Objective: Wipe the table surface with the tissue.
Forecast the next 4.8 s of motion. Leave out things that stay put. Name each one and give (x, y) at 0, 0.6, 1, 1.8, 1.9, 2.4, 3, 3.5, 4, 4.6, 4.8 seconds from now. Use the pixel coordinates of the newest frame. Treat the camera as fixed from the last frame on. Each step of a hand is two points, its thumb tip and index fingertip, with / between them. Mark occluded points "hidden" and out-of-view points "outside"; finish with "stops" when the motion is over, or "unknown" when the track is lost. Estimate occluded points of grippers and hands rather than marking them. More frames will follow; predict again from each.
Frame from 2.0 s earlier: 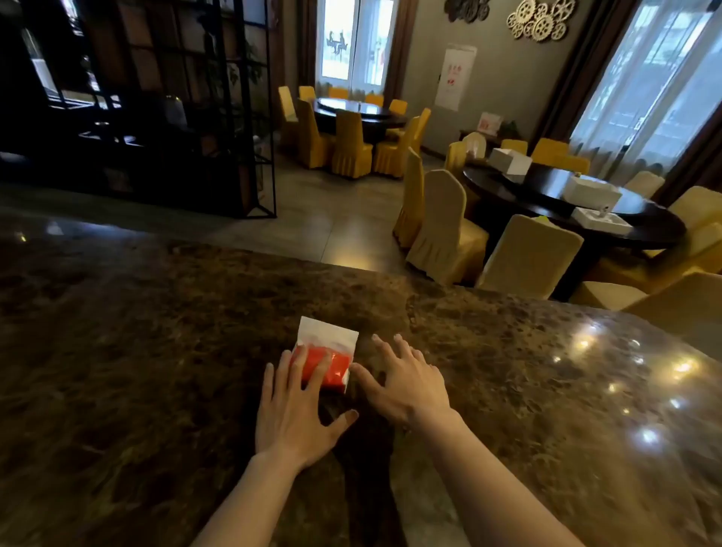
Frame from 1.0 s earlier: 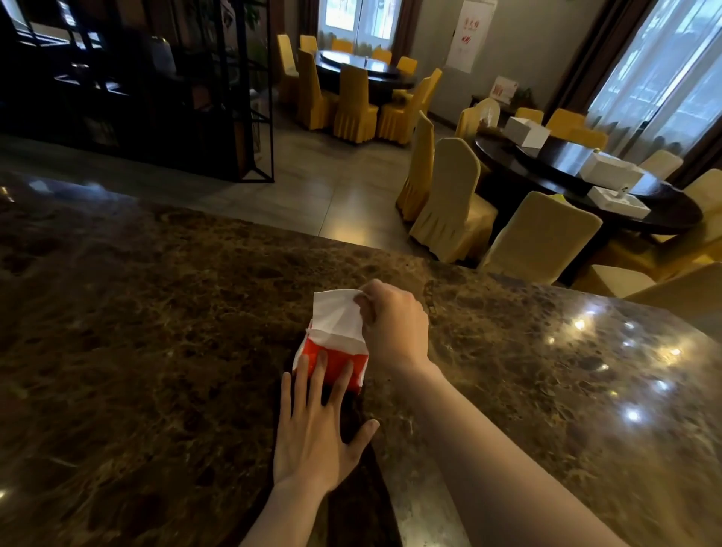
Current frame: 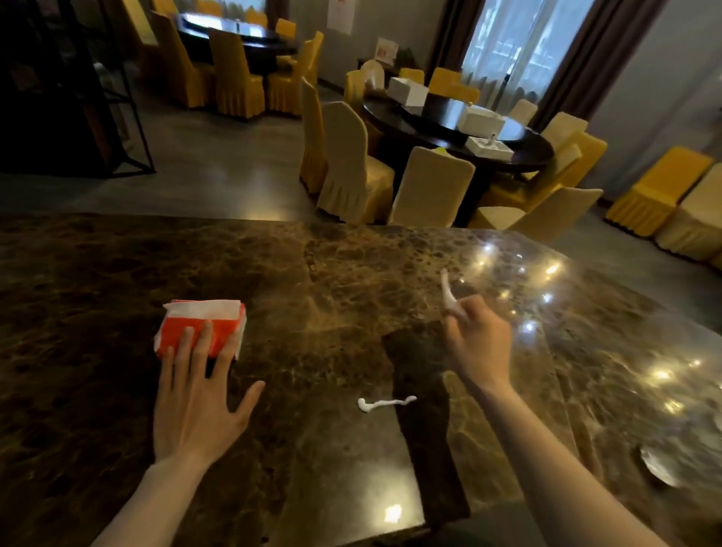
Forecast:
white paper tissue: (449, 293) (406, 395) (360, 394) (408, 376) (394, 383) (409, 387) (390, 382) (372, 396) (357, 387) (419, 381) (382, 392)
left hand: (259, 385)/(230, 334) (313, 390)/(292, 349) (314, 389)/(294, 350) (315, 389)/(294, 349) (314, 390)/(294, 349) (316, 388)/(295, 348) (306, 384)/(294, 346) (312, 388)/(292, 346) (282, 403)/(260, 358) stops
right hand: (449, 315)/(452, 316) (398, 399)/(402, 369) (341, 418)/(355, 376) (417, 378)/(416, 374) (402, 387)/(398, 381) (389, 404)/(399, 368) (368, 419)/(362, 376) (359, 425)/(345, 384) (342, 421)/(331, 386) (418, 406)/(406, 367) (377, 429)/(357, 400)

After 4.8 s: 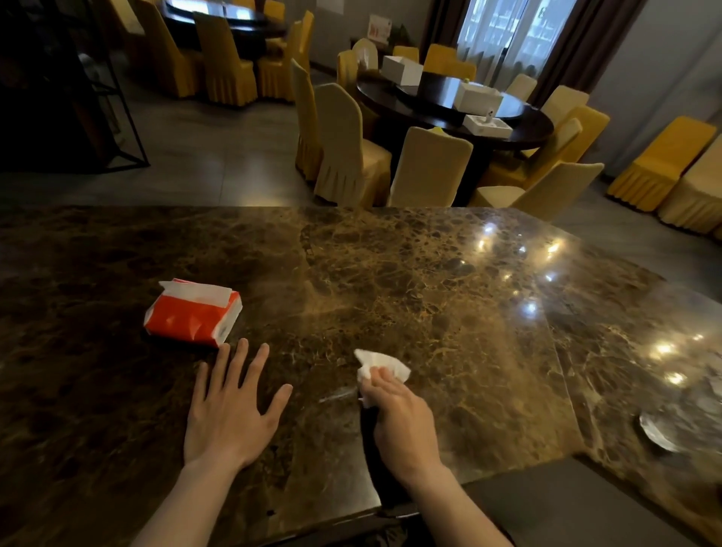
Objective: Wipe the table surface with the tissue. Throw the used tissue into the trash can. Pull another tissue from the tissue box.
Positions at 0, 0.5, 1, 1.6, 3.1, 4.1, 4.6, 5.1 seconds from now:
red soft tissue pack: (192, 315) (192, 315) (192, 315) (192, 315) (192, 315) (192, 315) (211, 309) (226, 308)
white paper tissue: (380, 370) (404, 365) (341, 462) outside hidden hidden hidden hidden
white paper tissue: (197, 292) (197, 292) (197, 292) (197, 292) (197, 292) (180, 278) (203, 272) (253, 240)
left hand: (284, 384)/(259, 342) (283, 383)/(259, 340) (282, 383)/(258, 344) (283, 384)/(260, 344) (285, 383)/(260, 339) (288, 394)/(269, 364) (282, 380)/(259, 339) (282, 382)/(258, 339)
right hand: (376, 406)/(356, 379) (401, 369)/(397, 350) (352, 425)/(335, 455) outside (271, 346)/(276, 338) (186, 274)/(189, 271) (194, 239)/(203, 242) (291, 189)/(291, 205)

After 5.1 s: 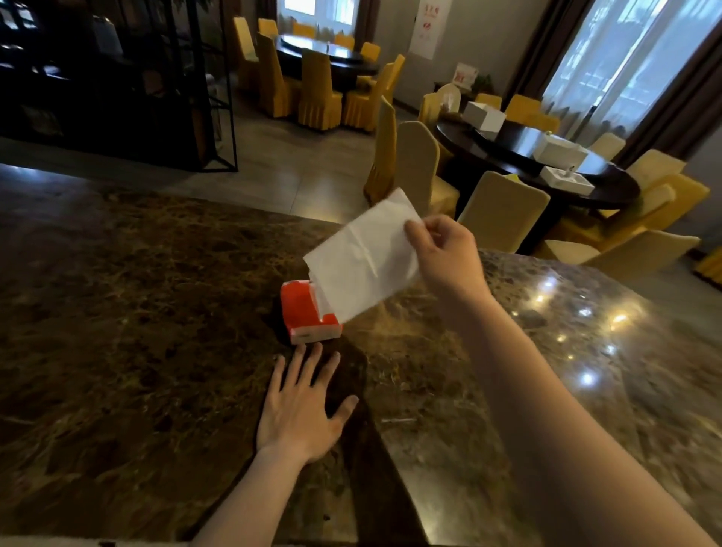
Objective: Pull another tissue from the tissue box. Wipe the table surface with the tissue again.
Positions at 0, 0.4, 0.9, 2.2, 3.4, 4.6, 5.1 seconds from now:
white paper tissue: (363, 256) (511, 396) (432, 427) (414, 416) (458, 400) (464, 393) (456, 399)
right hand: (409, 217)/(405, 230) (554, 375)/(545, 387) (406, 438)/(417, 398) (378, 437)/(399, 394) (464, 404)/(467, 394) (464, 425)/(465, 407) (462, 420)/(458, 410)

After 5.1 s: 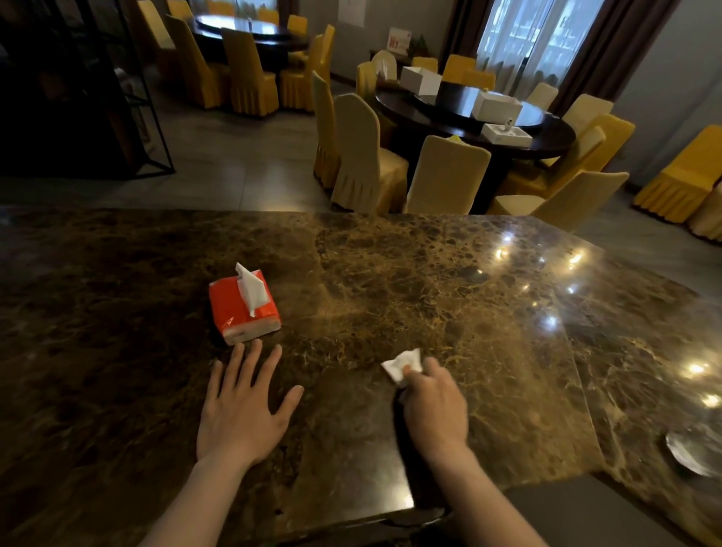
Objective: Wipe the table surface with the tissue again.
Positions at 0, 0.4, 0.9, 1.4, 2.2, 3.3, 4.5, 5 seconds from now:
white paper tissue: (403, 367) (355, 375) (347, 372) (409, 369) (344, 393) (359, 372) (410, 368) (384, 370)
right hand: (410, 386)/(406, 377) (346, 396)/(355, 403) (342, 386)/(336, 375) (408, 382)/(403, 376) (358, 400)/(344, 387) (372, 379)/(360, 376) (420, 377)/(409, 374) (392, 372)/(382, 351)

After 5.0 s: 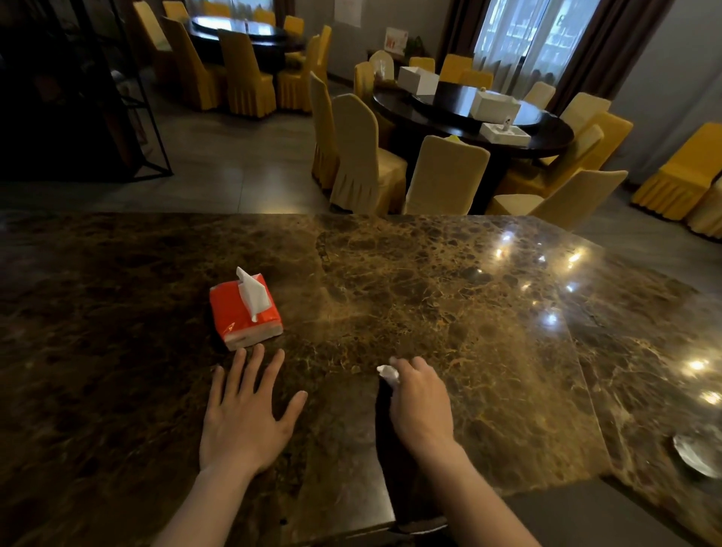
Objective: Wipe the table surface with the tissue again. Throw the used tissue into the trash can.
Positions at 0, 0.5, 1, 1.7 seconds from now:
white paper tissue: (388, 374) (375, 394) (379, 391) (333, 501)
right hand: (396, 377)/(386, 355) (385, 397)/(372, 393) (385, 375)/(367, 376) (319, 507)/(326, 483)

